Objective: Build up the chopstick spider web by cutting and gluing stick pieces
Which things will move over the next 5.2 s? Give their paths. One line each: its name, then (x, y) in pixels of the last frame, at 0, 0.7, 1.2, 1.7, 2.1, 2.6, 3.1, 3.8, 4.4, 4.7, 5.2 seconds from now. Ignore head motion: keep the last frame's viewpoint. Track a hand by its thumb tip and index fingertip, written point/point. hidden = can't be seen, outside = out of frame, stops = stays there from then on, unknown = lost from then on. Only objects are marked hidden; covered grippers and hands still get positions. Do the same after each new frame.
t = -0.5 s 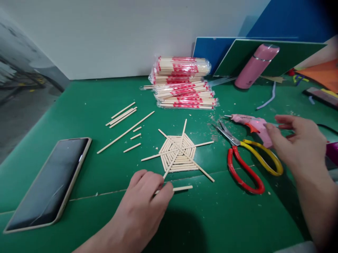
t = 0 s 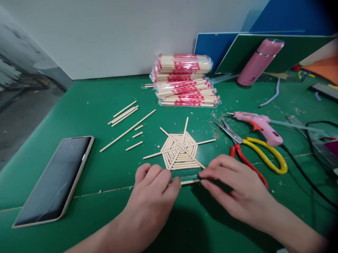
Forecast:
short cut chopstick piece: (185, 183) (179, 173) (179, 171) (185, 170) (184, 169) (186, 168) (194, 168) (194, 168) (195, 168) (194, 168) (191, 168)
left hand: (172, 187)/(179, 186) (167, 176)/(171, 174) (167, 177)/(171, 175) (166, 176)/(170, 171) (167, 176)/(170, 171) (173, 178)/(182, 163) (182, 175)/(200, 163) (188, 176)/(200, 163) (189, 177)/(199, 164) (190, 177)/(199, 163) (185, 181)/(197, 159)
right hand: (207, 183)/(200, 179) (194, 175)/(190, 177) (196, 173)/(193, 176) (204, 171)/(202, 166) (201, 168)/(201, 165) (206, 171)/(203, 161) (210, 168)/(207, 172) (206, 168)/(206, 171) (204, 168)/(206, 170) (206, 168)/(207, 172) (207, 169)/(208, 173)

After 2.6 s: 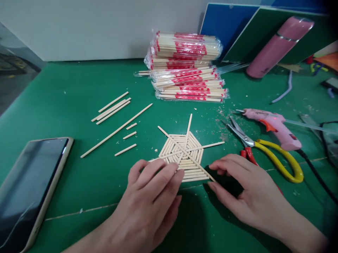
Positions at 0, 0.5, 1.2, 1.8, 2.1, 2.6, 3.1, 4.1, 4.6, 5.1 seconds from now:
short cut chopstick piece: (191, 179) (200, 179) (200, 178) (201, 178) (200, 178) (196, 179) (190, 181) stops
left hand: (176, 195)/(187, 175) (186, 188)/(208, 173) (193, 189)/(208, 173) (195, 191)/(206, 173) (196, 191)/(206, 172) (190, 196)/(205, 168) (176, 184)/(182, 182) (175, 181)/(181, 183) stops
right hand: (215, 183)/(211, 171) (220, 179)/(215, 183) (215, 179)/(214, 182) (212, 178)/(214, 180) (214, 178)/(215, 183) (215, 179)/(216, 184) (215, 181)/(217, 185) (215, 179)/(217, 184) (216, 180)/(215, 185) (217, 183)/(212, 173)

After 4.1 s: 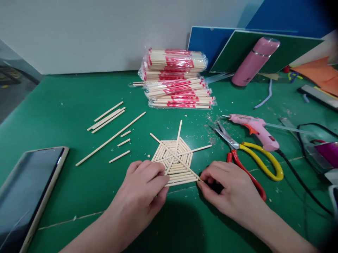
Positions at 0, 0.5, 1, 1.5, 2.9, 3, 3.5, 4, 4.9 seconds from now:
left hand: (165, 184)/(172, 186) (167, 183)/(170, 187) (166, 185)/(170, 187) (167, 186)/(169, 189) (173, 183)/(178, 176) stops
right hand: (204, 181)/(205, 186) (204, 182)/(204, 186) (205, 184)/(200, 175) (189, 185)/(181, 180) (194, 182)/(186, 170) (203, 174)/(195, 162) (205, 176)/(203, 180) (204, 176)/(201, 178) (246, 166)/(245, 156)

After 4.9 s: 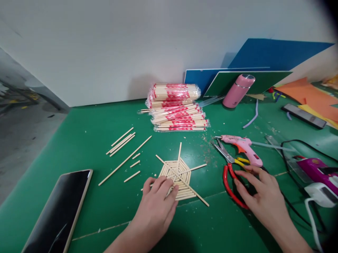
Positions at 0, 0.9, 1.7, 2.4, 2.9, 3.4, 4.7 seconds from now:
short cut chopstick piece: (184, 197) (184, 198) (181, 200) (176, 201) (177, 201) (176, 202) (179, 201)
left hand: (176, 198)/(180, 191) (176, 200)/(180, 190) (175, 201)/(181, 191) (170, 202)/(179, 190) (170, 201)/(180, 190) (160, 209)/(158, 213) (177, 201)/(181, 192)
right hand: (236, 182)/(236, 173) (258, 167)/(260, 157) (187, 205)/(180, 193) stops

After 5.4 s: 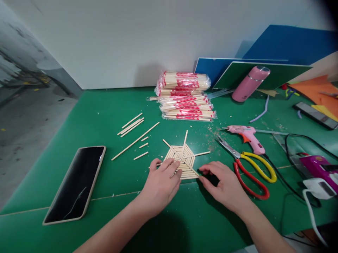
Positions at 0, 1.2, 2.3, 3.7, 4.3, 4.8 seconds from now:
right hand: (202, 178)/(199, 172) (198, 178)/(195, 171) (189, 177)/(186, 174) stops

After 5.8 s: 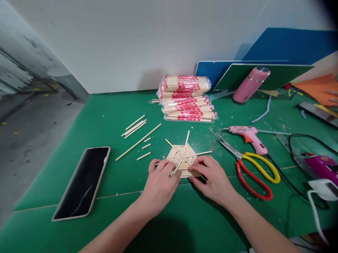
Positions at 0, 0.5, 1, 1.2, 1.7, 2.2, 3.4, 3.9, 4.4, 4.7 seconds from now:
left hand: (179, 176)/(183, 174) (179, 175)/(182, 174) (173, 179)/(171, 178) (171, 182)/(168, 184) (169, 177)/(168, 182) (171, 179)/(169, 182) (184, 178)/(190, 171) (183, 179)/(189, 172) (180, 177)/(184, 167) (167, 185)/(165, 184)
right hand: (193, 178)/(188, 171) (192, 178)/(189, 171) (201, 178)/(199, 170) (207, 181)/(204, 177) (203, 180)/(203, 180) (200, 181)/(201, 180) (199, 179)/(200, 178) (199, 178)/(200, 179) (202, 177)/(202, 172) (206, 160)/(200, 152)

